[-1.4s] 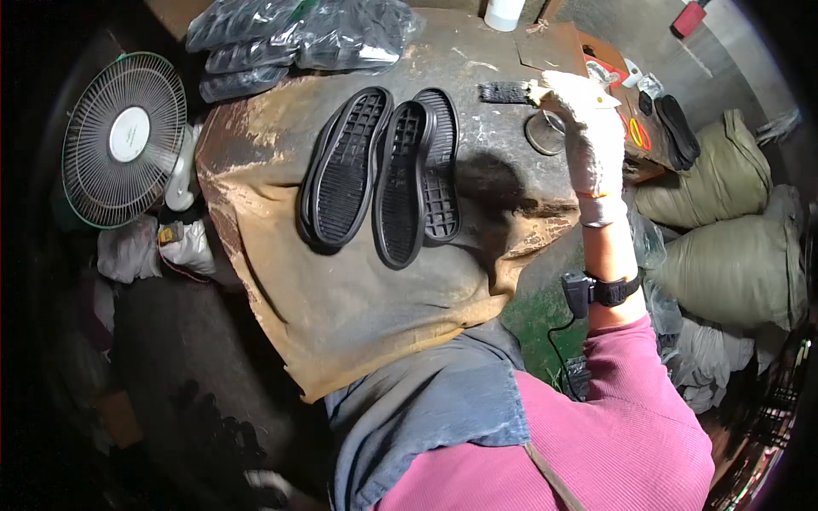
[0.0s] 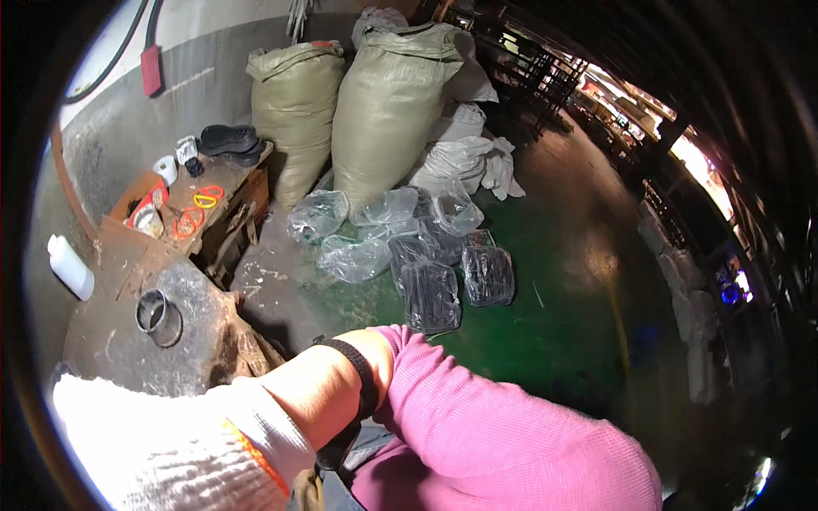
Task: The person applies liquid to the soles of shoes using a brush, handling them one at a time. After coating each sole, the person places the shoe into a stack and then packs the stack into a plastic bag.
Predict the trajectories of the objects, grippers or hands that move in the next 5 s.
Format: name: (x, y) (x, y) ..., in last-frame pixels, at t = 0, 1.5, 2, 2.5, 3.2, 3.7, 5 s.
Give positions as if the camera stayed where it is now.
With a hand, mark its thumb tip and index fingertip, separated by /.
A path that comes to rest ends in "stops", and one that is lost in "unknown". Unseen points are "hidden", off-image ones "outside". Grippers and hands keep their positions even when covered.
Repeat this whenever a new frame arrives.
small brush with wooden handle: hidden hidden hidden (110, 473) (150, 295) (161, 290) (161, 450)
black rubber shoe sole: (126, 447) (126, 447) (126, 447) (142, 475) (161, 502) hidden hidden
left hand: (192, 489)/(163, 471) (191, 509)/(163, 494) outside/(168, 500) outside/(164, 494) (189, 479)/(189, 465) (144, 478)/(140, 462) (160, 488)/(166, 450)

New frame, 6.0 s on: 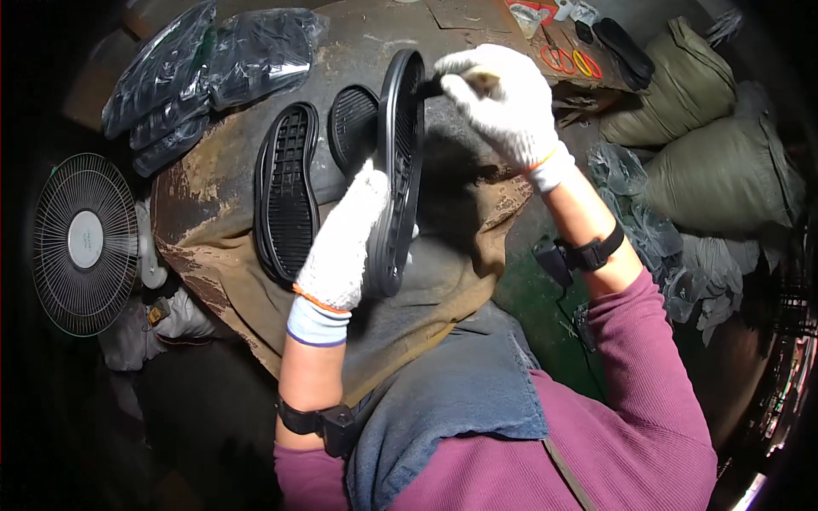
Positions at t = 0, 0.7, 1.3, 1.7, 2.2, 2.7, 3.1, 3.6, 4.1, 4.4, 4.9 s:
small brush with wooden handle: (458, 84) (436, 94) (395, 132) (354, 236) (374, 247) (392, 152) (372, 116) (464, 25) (518, 55) (502, 67) (477, 77)
black rubber shoe sole: (400, 172) (398, 199) (388, 207) (355, 178) (290, 148) (357, 169) (296, 299) hidden hidden hidden hidden
black rubber shoe sole: (359, 151) (359, 151) (359, 151) (359, 151) (359, 151) (359, 151) (359, 151) (359, 151) (359, 151) (406, 181) (378, 190)
left hand: (366, 183)/(393, 169) (344, 196)/(417, 188) (339, 201)/(412, 192) (307, 200)/(355, 169) (240, 215)/(315, 150) (345, 187)/(343, 169) (266, 346)/(317, 323) (299, 310)/(300, 284) (354, 238)/(353, 215) (378, 188)/(370, 192) (323, 202)/(339, 197)
right hand: (448, 94)/(448, 80) (431, 101)/(428, 84) (414, 134)/(404, 120) (390, 254)/(370, 237) (395, 236)/(381, 215) (385, 155)/(378, 144) (383, 107)/(382, 92) (487, 17)/(480, 25) (535, 49)/(531, 47) (519, 41)/(519, 48) (483, 78)/(487, 78)

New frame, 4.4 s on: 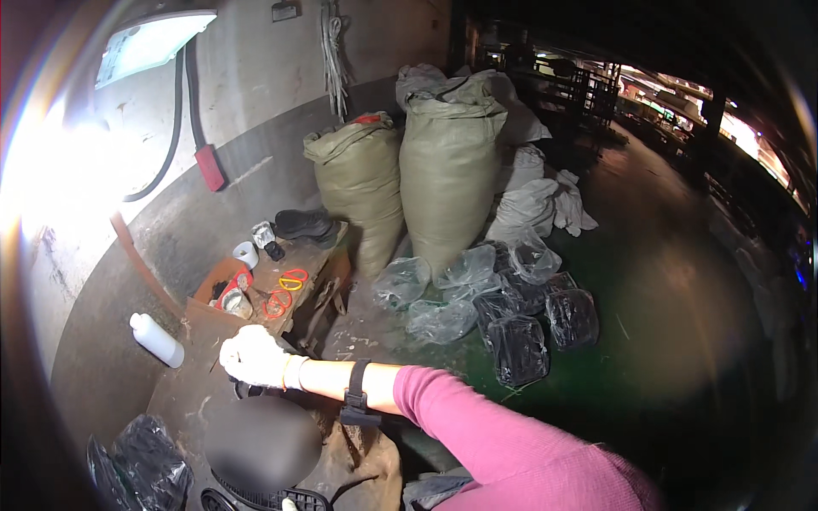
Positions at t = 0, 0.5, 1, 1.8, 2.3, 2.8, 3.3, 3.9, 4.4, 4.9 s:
small brush with wooden handle: (240, 383) (243, 394) (246, 403) (227, 402) (253, 492) outside (247, 436) (235, 451) (260, 510) outside
black rubber shoe sole: (272, 498) outside outside (256, 500) outside outside outside outside outside outside
left hand: (283, 498)/(286, 501) outside outside outside/(267, 485) outside/(261, 496) outside outside/(284, 504) outside/(284, 500) outside/(274, 510) outside
right hand: (228, 358)/(234, 361) (249, 385)/(251, 381) (253, 396)/(256, 394) (238, 391)/(224, 389) (256, 483)/(245, 480) outside (248, 435)/(240, 432) (238, 457)/(229, 454) (274, 506)/(258, 505) outside

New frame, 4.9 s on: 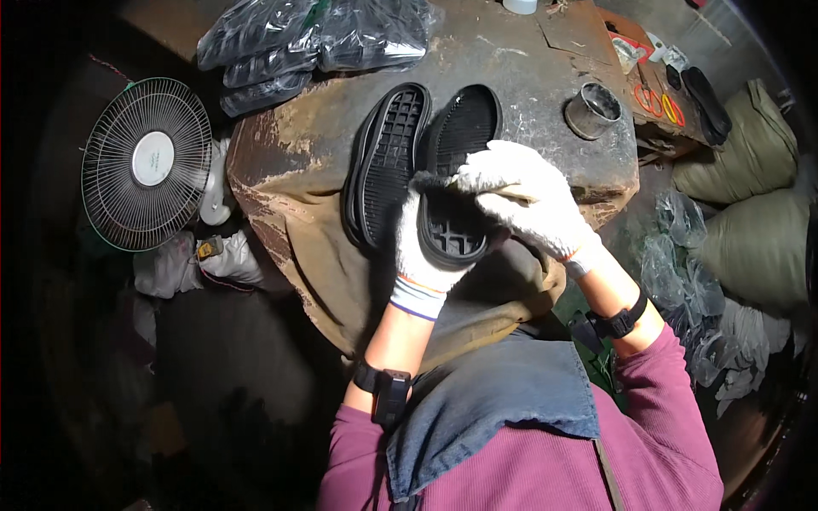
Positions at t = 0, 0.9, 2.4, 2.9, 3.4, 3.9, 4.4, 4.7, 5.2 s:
small brush with wooden handle: (460, 187) (477, 190) hidden hidden hidden (637, 108) (565, 98) (528, 145) (511, 232)
black rubber shoe sole: (458, 172) (441, 156) hidden hidden hidden hidden hidden hidden hidden
black rubber shoe sole: (392, 162) (392, 162) hidden hidden hidden (441, 138) (521, 190) (508, 184) (491, 135)
left hand: (416, 184)/(469, 169) (420, 177)/(425, 155) (363, 163)/(362, 131) (395, 152)/(417, 132) (344, 108)/(333, 77) (400, 144)/(473, 125) (469, 180)/(531, 191) (458, 175)/(524, 184) (442, 138)/(474, 131)
right hand: (482, 205)/(470, 184) (475, 192)/(471, 177) (582, 104)/(581, 101) (576, 94)/(576, 96) (607, 90)/(606, 90) (650, 124)/(645, 116) (588, 99)/(580, 89) (549, 144)/(540, 133) (531, 234)/(526, 219)

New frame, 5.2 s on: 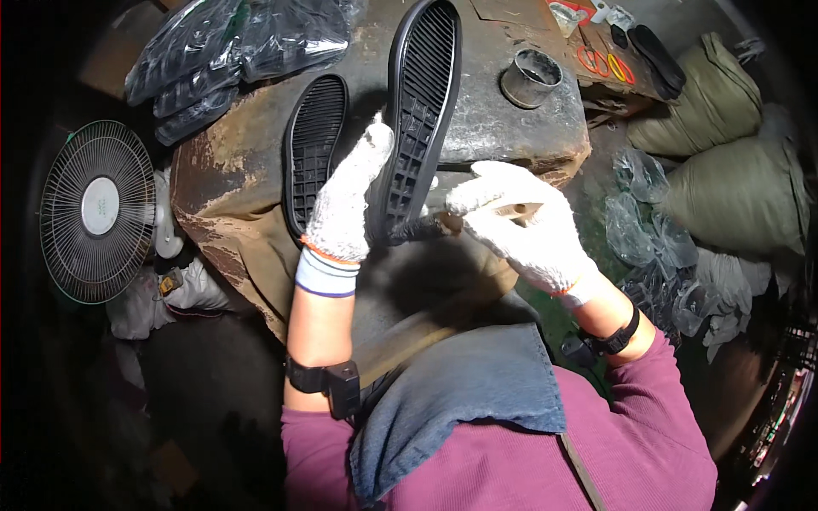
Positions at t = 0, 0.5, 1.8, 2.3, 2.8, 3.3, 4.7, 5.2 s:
small brush with wooden handle: (447, 222) (504, 72) (439, 99) (393, 220) (401, 212) (451, 84) (568, 47) (546, 69)
black rubber shoe sole: (417, 121) (440, 156) (419, 191) (380, 148) (372, 121) (402, 178) hidden hidden
left hand: (364, 133)/(400, 120) (404, 157)/(430, 141) (374, 180)/(437, 174) (335, 160)/(398, 135) (339, 150)/(351, 122) (376, 212)/(388, 190) (300, 154)/(272, 152) (308, 183)/(289, 172)
right hand: (470, 221)/(461, 206) (505, 79)/(501, 66) (449, 104)/(440, 94) (424, 223)/(410, 203) (406, 213)/(398, 195) (450, 83)/(450, 70) (600, 50)/(581, 40) (541, 68)/(544, 71)

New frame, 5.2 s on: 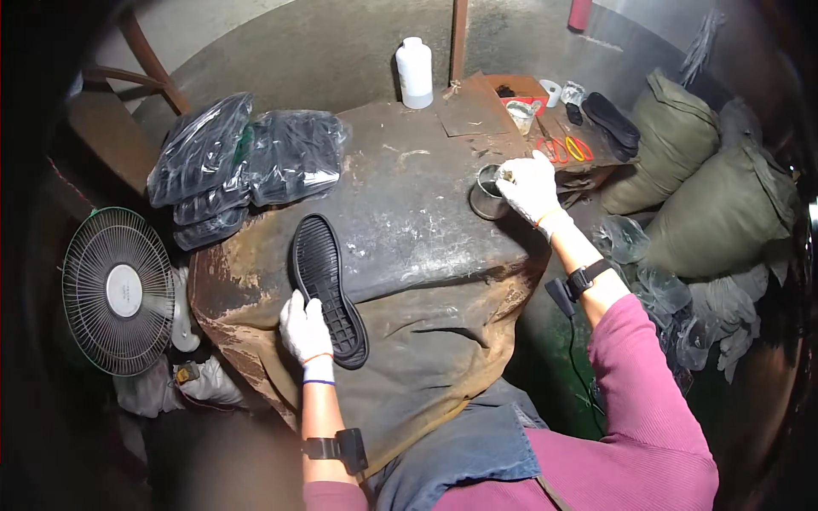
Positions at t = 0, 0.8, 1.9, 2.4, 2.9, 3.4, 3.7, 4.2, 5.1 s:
small brush with wooden handle: (505, 178) (536, 161) (421, 348) (460, 252) (455, 223) (449, 234) (442, 227) (380, 343) (414, 288)
black rubber shoe sole: (327, 289) (354, 262) (373, 291) (395, 303) (410, 314) (404, 322) (403, 322) (369, 318) (365, 332)
left hand: (315, 302)/(297, 292) (316, 273)/(382, 238) (339, 281)/(394, 272) (368, 297)/(410, 298) (364, 307)/(421, 306) (367, 310)/(420, 296) (365, 315)/(417, 298) (345, 317)/(390, 292) (375, 338)/(378, 317)
right hand: (500, 179)/(504, 180) (538, 167)/(536, 157) (438, 349)/(428, 333) (468, 247)/(462, 237) (451, 231)/(447, 221) (444, 236)/(441, 229) (438, 241)/(434, 230) (406, 352)/(394, 341) (421, 283)/(416, 274)

